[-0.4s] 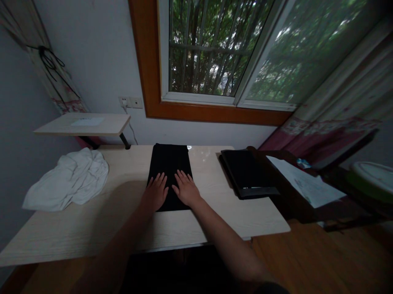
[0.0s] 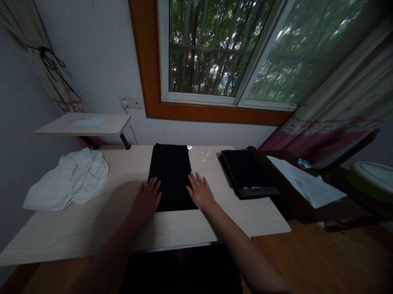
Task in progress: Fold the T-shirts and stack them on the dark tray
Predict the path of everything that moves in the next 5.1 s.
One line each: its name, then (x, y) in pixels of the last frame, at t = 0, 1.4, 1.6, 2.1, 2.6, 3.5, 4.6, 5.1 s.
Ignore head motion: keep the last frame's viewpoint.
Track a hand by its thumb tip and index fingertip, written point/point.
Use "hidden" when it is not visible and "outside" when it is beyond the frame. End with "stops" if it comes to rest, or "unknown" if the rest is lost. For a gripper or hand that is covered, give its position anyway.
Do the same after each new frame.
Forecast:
black T-shirt: (171, 178) (170, 180) (170, 180) (171, 181) (170, 181) (169, 188) stops
left hand: (160, 194)/(162, 183) (146, 208)/(148, 207) (146, 210)/(147, 212) (149, 199)/(148, 202) (151, 201)/(150, 207) (150, 183)/(146, 186) (151, 184)/(148, 182) (147, 184)/(146, 186)
right hand: (188, 188)/(188, 176) (185, 206)/(184, 200) (186, 207)/(186, 200) (189, 207)/(194, 209) (188, 202)/(195, 208) (183, 205)/(183, 199) stops

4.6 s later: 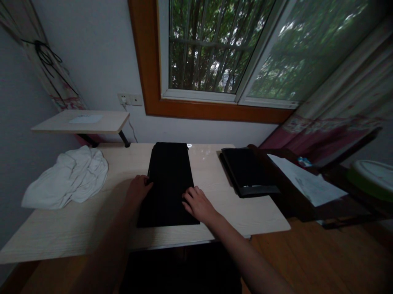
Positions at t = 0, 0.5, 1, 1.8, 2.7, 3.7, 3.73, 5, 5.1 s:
black T-shirt: (170, 186) (170, 186) (170, 187) (171, 187) (170, 194) (170, 195) (170, 195) (170, 200) (170, 200)
left hand: (151, 182)/(148, 180) (147, 182)/(146, 184) (158, 185)/(163, 177) (158, 186)/(154, 176) (152, 191)/(149, 197) (157, 179)/(156, 169) (157, 180)/(156, 170) (166, 177)/(165, 168) (164, 174)/(163, 165)
right hand: (184, 204)/(182, 198) (184, 205)/(183, 199) (184, 209)/(182, 202) (182, 190)/(179, 185) (191, 198)/(193, 204) (189, 196)/(188, 198) (188, 195)/(188, 199) (177, 200)/(175, 186) (178, 200)/(176, 186)

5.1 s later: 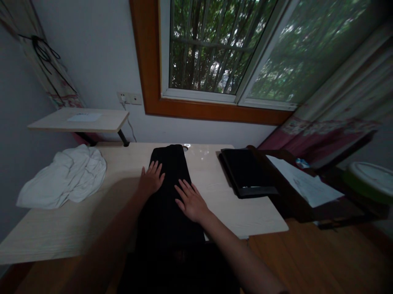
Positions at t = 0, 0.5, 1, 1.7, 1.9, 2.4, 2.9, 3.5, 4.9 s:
right hand: (177, 201)/(175, 186) (178, 197)/(176, 186) (168, 173)/(169, 163) (179, 162)/(181, 154) (182, 166)/(182, 157) (189, 184)/(186, 174) (189, 184)/(186, 174) (187, 195)/(181, 187) (186, 172)/(183, 165)

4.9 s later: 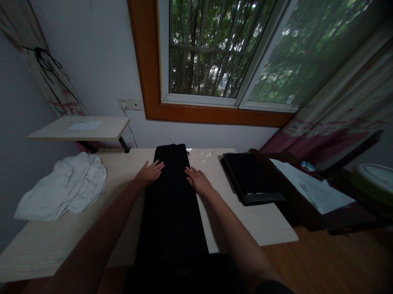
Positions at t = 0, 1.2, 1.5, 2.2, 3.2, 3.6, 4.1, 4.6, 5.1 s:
black T-shirt: (172, 204) (172, 204) (172, 206) (173, 205) (173, 205) (173, 204) (172, 196) (168, 188) (172, 198)
left hand: (160, 173)/(165, 167) (160, 194)/(164, 182) (162, 187)/(165, 175) (161, 180)/(165, 170) (143, 204)/(154, 195) (143, 210)/(158, 204) (140, 220)/(149, 219) (144, 189)/(140, 181) (148, 204)/(144, 183)
right hand: (188, 178)/(184, 171) (191, 198)/(187, 187) (190, 188)/(187, 179) (191, 180)/(187, 172) (200, 195)/(190, 188) (198, 208)/(189, 202) (200, 221)/(196, 219) (196, 183)/(198, 175) (195, 219)/(191, 192)

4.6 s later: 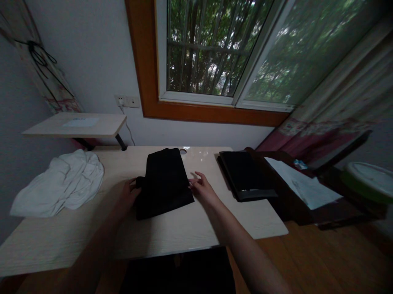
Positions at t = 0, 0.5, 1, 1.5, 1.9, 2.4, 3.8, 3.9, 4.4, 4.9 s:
black T-shirt: (165, 185) (169, 195) (171, 201) (172, 201) (174, 200) (173, 202) (172, 202) (171, 203) (169, 205) (169, 200)
left hand: (141, 186)/(138, 178) (145, 200)/(142, 180) (148, 191)/(153, 186) (151, 180)/(150, 178) (154, 185)/(149, 175) (152, 186)/(150, 177) (149, 182)/(147, 175) (148, 183)/(146, 176) (148, 182)/(145, 169) (151, 175)/(148, 165)
right hand: (192, 180)/(195, 172) (191, 215)/(188, 188) (193, 198)/(190, 181) (186, 182)/(187, 183) (193, 178)/(194, 173) (193, 182)/(192, 173) (192, 184)/(187, 176) (190, 185)/(186, 176) (190, 177)/(185, 173) (188, 170)/(184, 166)

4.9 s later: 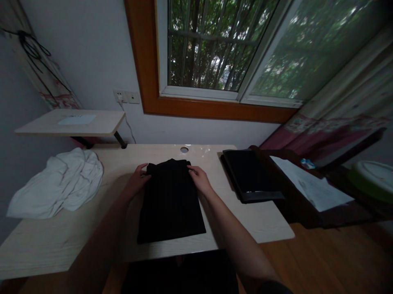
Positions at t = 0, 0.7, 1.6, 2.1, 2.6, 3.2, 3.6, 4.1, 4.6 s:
left hand: (152, 175)/(148, 164) (147, 170)/(141, 160) (168, 181)/(170, 171) (154, 183)/(154, 173) (163, 204)/(164, 190) (157, 208)/(159, 194) (166, 202)/(167, 189) (164, 206)/(166, 192) (170, 197)/(171, 183)
right hand: (189, 170)/(186, 166) (185, 165)/(182, 159) (171, 178)/(169, 168) (185, 175)/(186, 166) (175, 199)/(176, 185) (189, 196)/(186, 183) (175, 200)/(176, 186) (183, 204)/(183, 189) (182, 207)/(183, 191)

